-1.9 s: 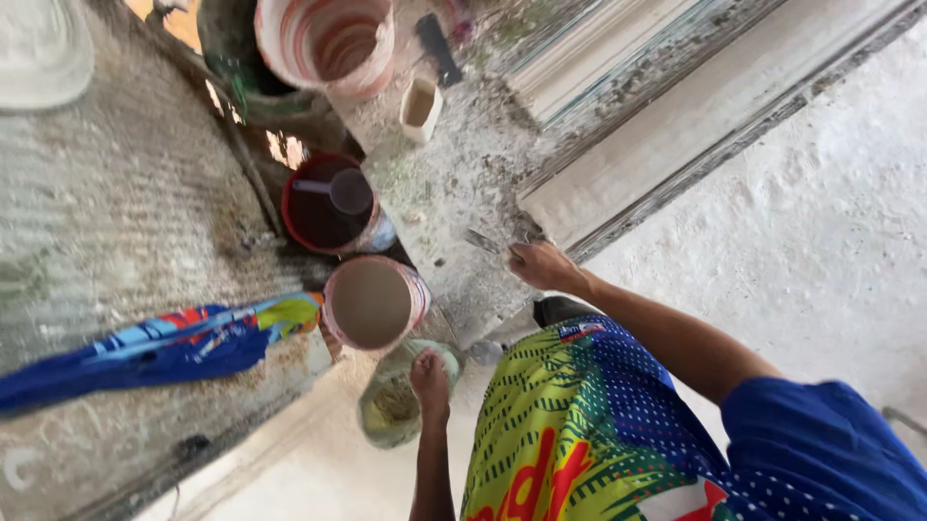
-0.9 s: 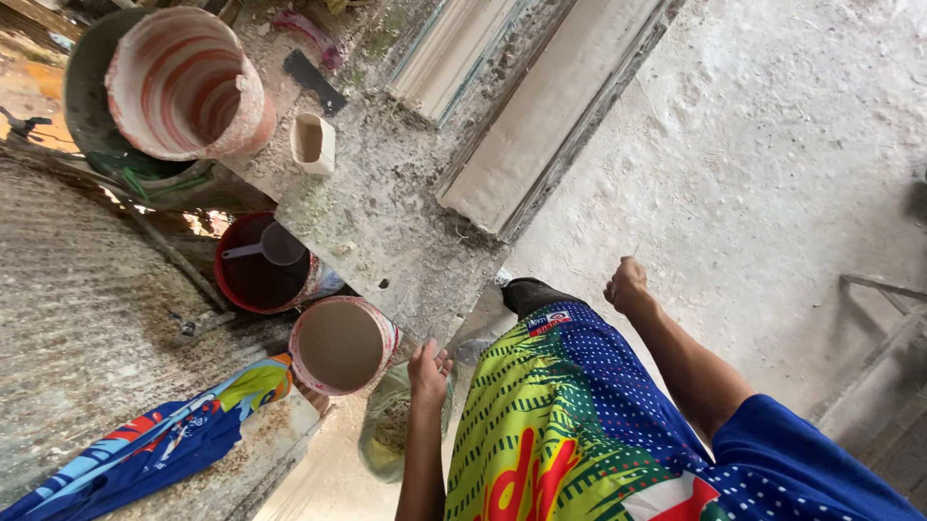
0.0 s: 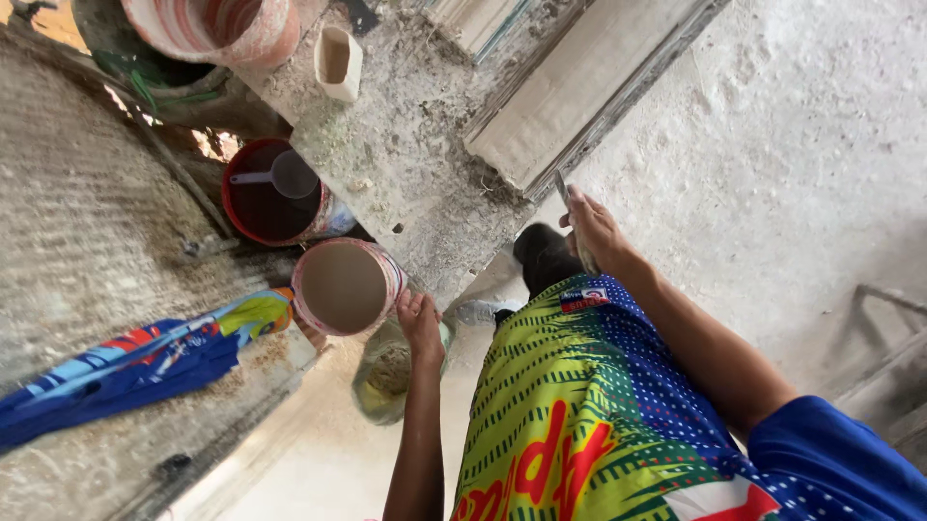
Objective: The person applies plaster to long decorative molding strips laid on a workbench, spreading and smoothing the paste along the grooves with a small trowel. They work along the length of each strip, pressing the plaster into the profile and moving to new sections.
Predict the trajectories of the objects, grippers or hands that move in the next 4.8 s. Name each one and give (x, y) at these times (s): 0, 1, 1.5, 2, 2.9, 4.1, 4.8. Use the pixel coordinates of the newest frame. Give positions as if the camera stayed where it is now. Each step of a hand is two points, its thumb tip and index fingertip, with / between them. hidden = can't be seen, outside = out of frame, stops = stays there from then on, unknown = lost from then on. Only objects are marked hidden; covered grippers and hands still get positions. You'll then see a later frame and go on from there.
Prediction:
small metal trowel (putty knife): (571, 214) (545, 168) (526, 174) (511, 189) (608, 187) (586, 141) (667, 54)
left hand: (426, 291)/(405, 283) (519, 231)/(507, 238) (506, 235)/(497, 241) (488, 234)/(476, 241) (447, 232)/(436, 230) (438, 230)/(430, 222) (521, 160)/(482, 130)
right hand: (575, 200)/(565, 201) (555, 170)/(546, 170) (532, 175)/(533, 176) (520, 189)/(521, 187) (579, 176)/(573, 179) (594, 100)/(585, 116) outside/(677, 2)

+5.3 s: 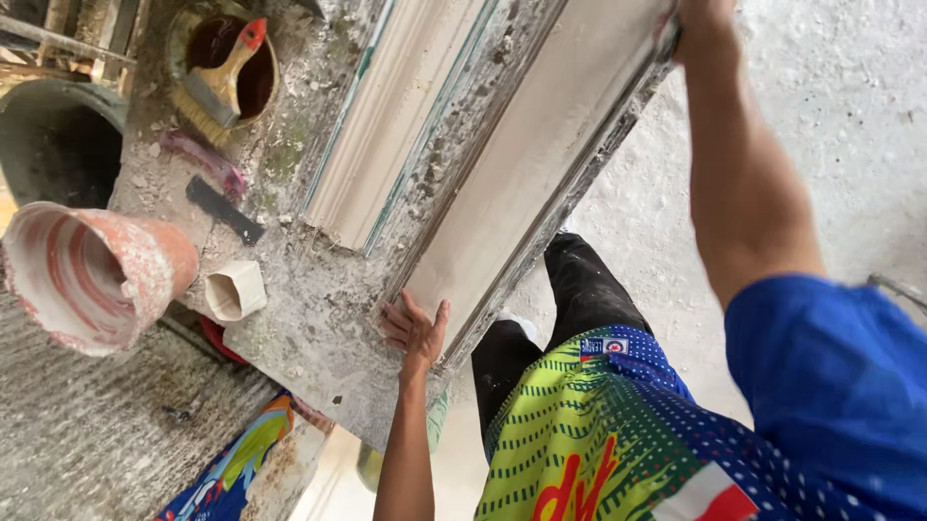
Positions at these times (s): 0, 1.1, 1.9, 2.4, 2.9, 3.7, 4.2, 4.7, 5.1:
small metal trowel (putty knife): (674, 35) (636, 76) (652, 37) outside outside outside outside outside outside
left hand: (450, 298)/(397, 284) (519, 195)/(440, 162) (566, 139)/(500, 99) outside outside outside outside outside outside
right hand: outside/(658, 3) outside/(639, 22) (654, 7)/(640, 27) outside outside outside outside outside outside

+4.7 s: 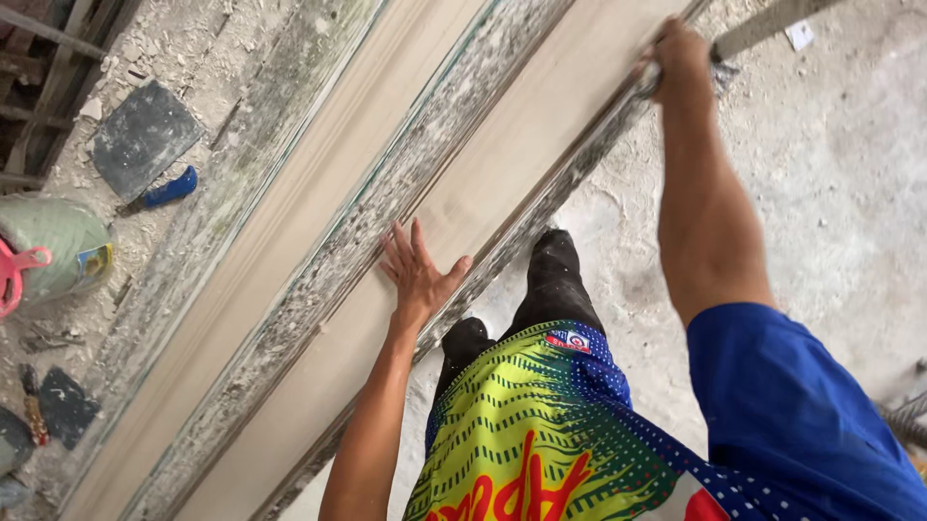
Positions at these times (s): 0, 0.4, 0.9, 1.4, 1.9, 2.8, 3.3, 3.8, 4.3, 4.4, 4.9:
small metal trowel (putty knife): (652, 69) (554, 175) (585, 128) (634, 77) (689, 58) (737, 11) (734, 49) (661, 87) outside outside outside
left hand: (473, 263)/(414, 216) (496, 235)/(435, 199) (493, 233)/(434, 193) (491, 229)/(433, 190) (491, 230)/(435, 191) (490, 231)/(437, 195) (487, 233)/(432, 195) (487, 231)/(434, 193) (489, 226)/(437, 189) stops
right hand: (665, 1)/(641, 22) (586, 110)/(587, 116) (609, 59)/(602, 80) (658, 13)/(642, 42) (693, 56)/(666, 57) (737, 15)/(746, 16) (737, 11)/(715, 15) (656, 91)/(632, 95) outside outside outside/(557, 0)

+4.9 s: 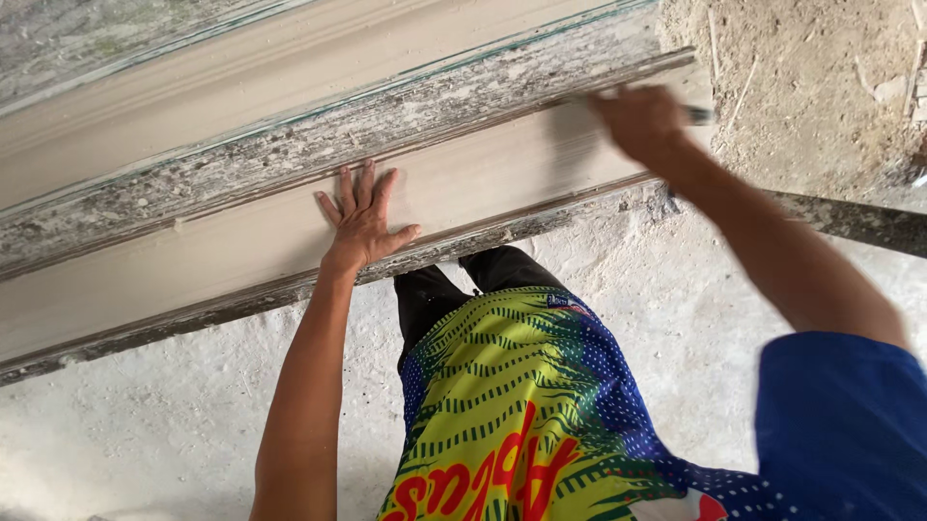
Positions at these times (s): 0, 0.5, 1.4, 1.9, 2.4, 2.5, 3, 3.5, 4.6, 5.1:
small metal trowel (putty knife): (637, 107) (674, 112) (590, 92) (686, 59) (680, 77) (691, 70) (440, 129) (554, 81) (482, 81) (114, 205)
left hand: (419, 234)/(390, 174) (421, 233)/(391, 171) (419, 235)/(389, 170) (420, 233)/(392, 169) (424, 227)/(395, 167) (427, 225)/(397, 168) (425, 192)/(365, 138) (290, 199)/(216, 228) (284, 216)/(241, 210) (215, 253)/(227, 214)
right hand: (618, 112)/(586, 88) (677, 76)/(664, 89) (632, 36)/(620, 55) (706, 20)/(688, 15) (660, 86)/(665, 71) (660, 82)/(667, 60) (431, 143)/(446, 138) (535, 103)/(535, 81) (469, 105)/(481, 87) (71, 225)/(115, 214)

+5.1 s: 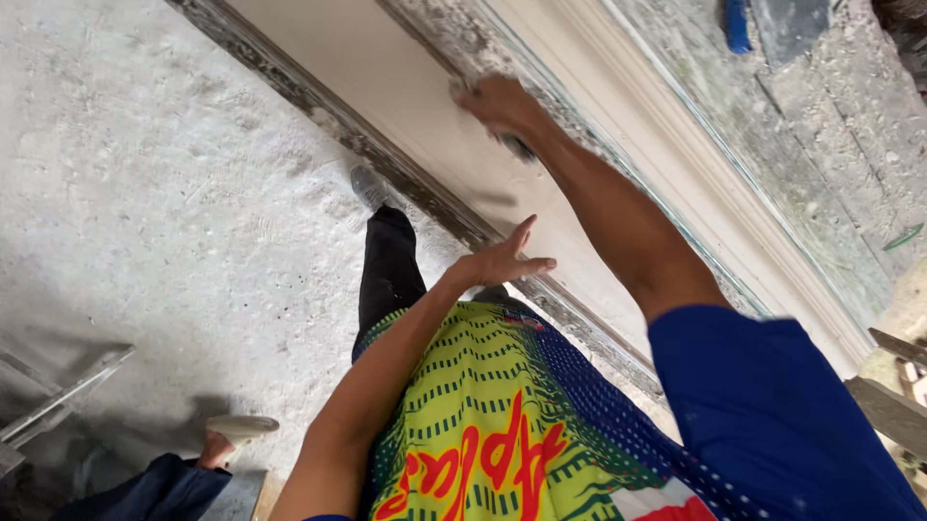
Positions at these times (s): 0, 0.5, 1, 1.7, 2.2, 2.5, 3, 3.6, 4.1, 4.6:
small metal trowel (putty knife): (492, 122) (647, 266) (553, 178) outside outside outside outside outside outside outside
left hand: (556, 267)/(530, 213) (433, 126)/(394, 86) (437, 136)/(395, 84) outside outside outside outside outside outside outside
right hand: (451, 89)/(475, 118) (625, 262)/(640, 262) (520, 155)/(532, 160) outside outside outside outside outside outside outside

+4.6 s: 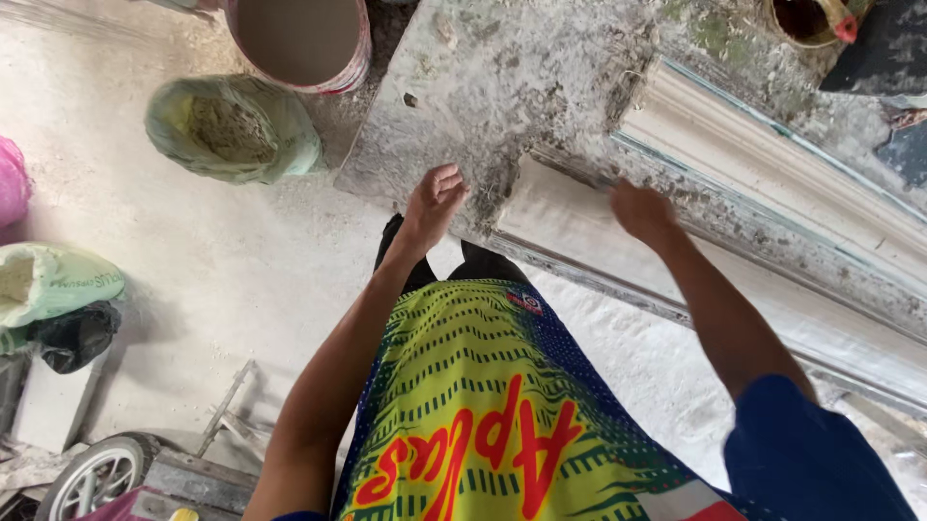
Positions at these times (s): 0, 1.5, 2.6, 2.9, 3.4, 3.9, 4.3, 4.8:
small metal trowel (putty knife): (618, 190) (574, 188) (478, 130) (384, 142) (411, 187) (353, 221) (634, 221) (541, 173)
left hand: (464, 188)/(452, 169) (438, 217)/(431, 203) (400, 199)/(394, 188) (345, 198)/(342, 194) (340, 182)/(341, 179) (308, 192)/(316, 196) (322, 202)/(316, 203) (372, 192)/(358, 179)
right hand: (609, 198)/(619, 195) (547, 189)/(540, 168) (469, 136)/(482, 117) (383, 158)/(380, 135) (383, 159)/(391, 174) (349, 222)/(349, 213) (596, 205)/(597, 202) (547, 179)/(555, 183)

